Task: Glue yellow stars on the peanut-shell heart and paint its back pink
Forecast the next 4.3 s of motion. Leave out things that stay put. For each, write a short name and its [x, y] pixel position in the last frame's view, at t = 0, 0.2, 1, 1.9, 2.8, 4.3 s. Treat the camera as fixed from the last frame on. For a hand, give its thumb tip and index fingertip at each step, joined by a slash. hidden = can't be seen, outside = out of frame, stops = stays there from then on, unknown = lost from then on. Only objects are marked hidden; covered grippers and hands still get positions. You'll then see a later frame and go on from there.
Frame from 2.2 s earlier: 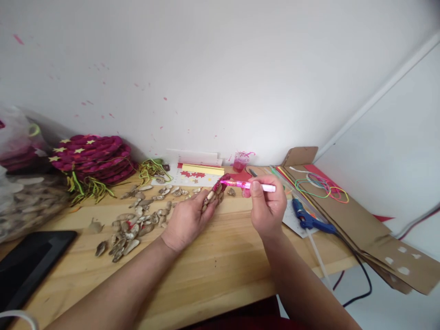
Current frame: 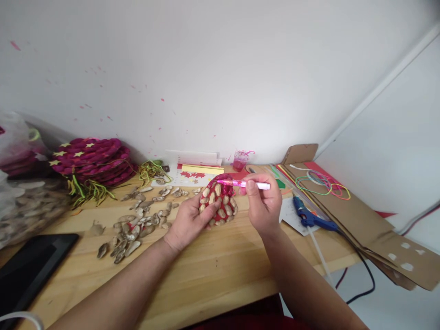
peanut-shell heart: [219, 200] [219, 200] [219, 201] [219, 205] [219, 205] [221, 209]

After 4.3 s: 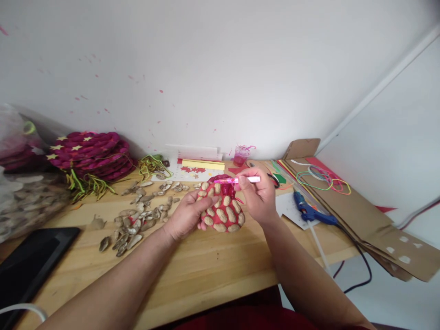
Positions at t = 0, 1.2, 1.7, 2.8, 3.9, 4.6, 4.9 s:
pink and white paintbrush: [237, 181] [234, 180] [237, 180] [241, 179] [231, 185] stops
right hand: [242, 175]/[240, 177] [237, 179]/[236, 181] [241, 175]/[240, 179] [244, 175]/[243, 178] [232, 183]/[232, 186] stops

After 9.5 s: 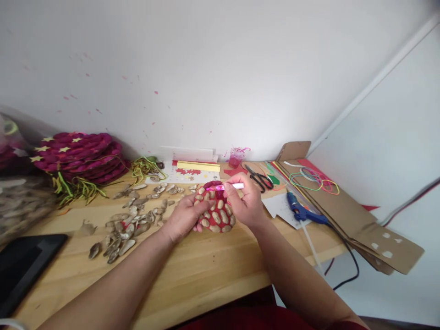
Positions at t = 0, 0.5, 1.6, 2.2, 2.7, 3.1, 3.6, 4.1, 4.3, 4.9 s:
peanut-shell heart: [215, 207] [214, 202] [214, 202] [212, 195] stops
pink and white paintbrush: [226, 187] [250, 145] [250, 147] [232, 179] [228, 183] [229, 182] [229, 183] [226, 184] stops
left hand: [217, 202]/[211, 206] [217, 196]/[211, 205] [221, 199]/[212, 204] [218, 198]/[211, 200] [216, 200]/[213, 199] [216, 199]/[213, 200] [214, 199]/[212, 196] [214, 199]/[212, 197] [215, 199]/[213, 196] [218, 196]/[209, 199]
right hand: [227, 184]/[228, 188] [251, 138]/[252, 144] [254, 140]/[254, 146] [232, 172]/[235, 178] [226, 180]/[228, 183] [228, 179]/[230, 181] [226, 182]/[228, 182] [224, 183]/[226, 185] stops

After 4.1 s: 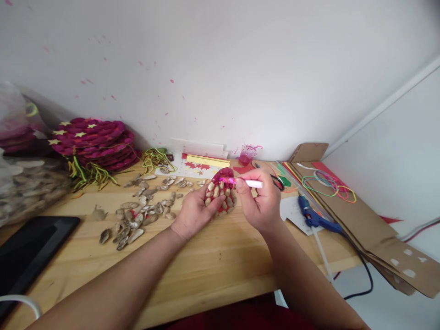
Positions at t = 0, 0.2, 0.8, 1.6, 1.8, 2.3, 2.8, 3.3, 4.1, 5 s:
left hand: [225, 196]/[222, 193] [225, 196]/[223, 193] [229, 193]/[219, 196] [230, 197]/[224, 190] [230, 196]/[224, 188] [231, 199]/[225, 194] [220, 190]/[220, 199] [227, 197]/[222, 192] [223, 194]/[221, 204] [223, 195]/[220, 205]

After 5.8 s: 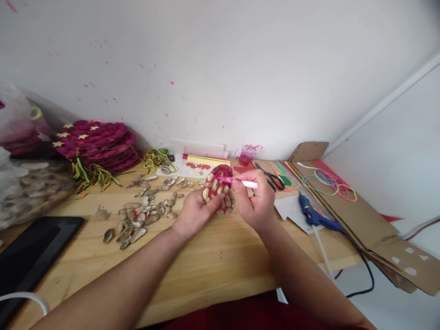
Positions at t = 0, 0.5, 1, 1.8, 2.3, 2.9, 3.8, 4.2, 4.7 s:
pink and white paintbrush: [238, 182] [240, 182] [248, 177] [241, 181] [243, 178] [244, 178] [241, 179] [244, 176] [241, 179]
left hand: [224, 196]/[220, 206] [223, 194]/[219, 204] [222, 193]/[219, 202] [223, 194]/[219, 204] [226, 193]/[224, 202] [229, 192]/[226, 204] [227, 194]/[224, 203] [228, 192]/[225, 201] [225, 192]/[224, 192]
right hand: [235, 182]/[236, 182] [240, 179]/[241, 180] [245, 176]/[247, 177] [240, 179]/[241, 181] [245, 173]/[246, 176] [247, 173]/[247, 174] [242, 178]/[242, 178] [245, 174]/[246, 174] [243, 175]/[243, 177]

